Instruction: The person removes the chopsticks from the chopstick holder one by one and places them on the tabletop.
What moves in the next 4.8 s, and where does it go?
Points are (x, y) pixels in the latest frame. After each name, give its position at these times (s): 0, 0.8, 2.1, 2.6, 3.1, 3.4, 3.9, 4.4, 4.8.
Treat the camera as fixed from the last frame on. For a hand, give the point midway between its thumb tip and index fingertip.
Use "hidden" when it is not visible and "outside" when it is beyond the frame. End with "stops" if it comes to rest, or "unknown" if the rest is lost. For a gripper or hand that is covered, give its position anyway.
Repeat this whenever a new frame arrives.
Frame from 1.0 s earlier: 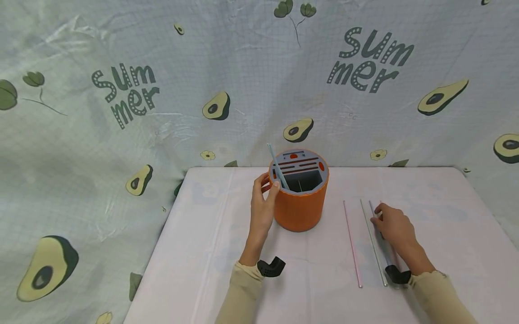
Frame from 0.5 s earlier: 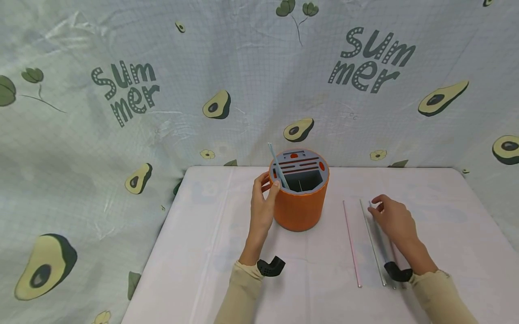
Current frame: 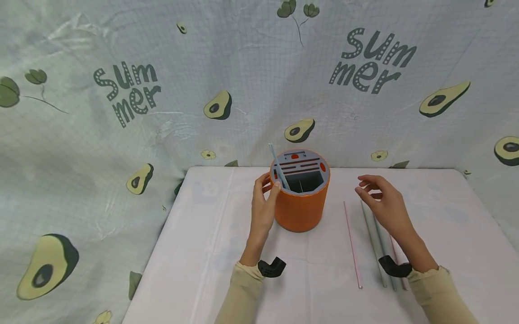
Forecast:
pale green chopstick: (280, 168) (280, 168) (280, 168) (281, 167) (286, 170) (294, 167) (316, 160) (356, 149) (378, 152)
right hand: (354, 184) (320, 175) (278, 175) (278, 176) (282, 175) (290, 170) (313, 153) (355, 138) (377, 139)

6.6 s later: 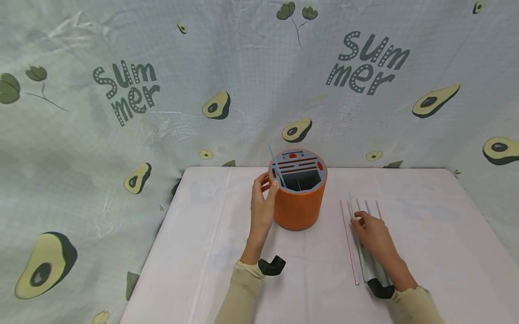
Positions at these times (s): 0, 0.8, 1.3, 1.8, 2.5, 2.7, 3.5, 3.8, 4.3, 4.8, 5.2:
light blue chopstick: (277, 167) (277, 167) (277, 167) (277, 167) (277, 167) (277, 167) (277, 167) (277, 167) (276, 166) (283, 168) (296, 163)
right hand: (349, 218) (350, 225) (350, 220) (342, 197) (334, 177) (324, 173) (288, 172) (280, 172) (276, 174) (280, 173) (291, 166)

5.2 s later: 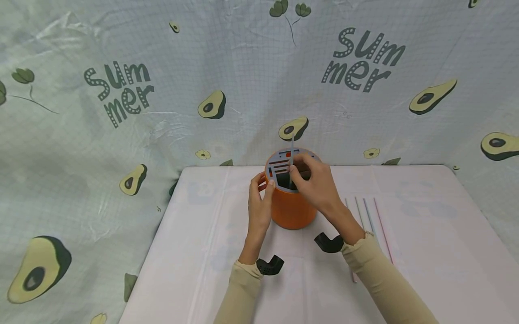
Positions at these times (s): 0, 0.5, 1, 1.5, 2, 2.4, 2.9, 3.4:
light blue chopstick: (292, 162) (307, 159) (328, 152) (351, 154) (375, 181) (388, 200) (404, 227) (400, 238)
right hand: (286, 166) (303, 155) (335, 135) (356, 137) (373, 166) (382, 186) (393, 209) (395, 220)

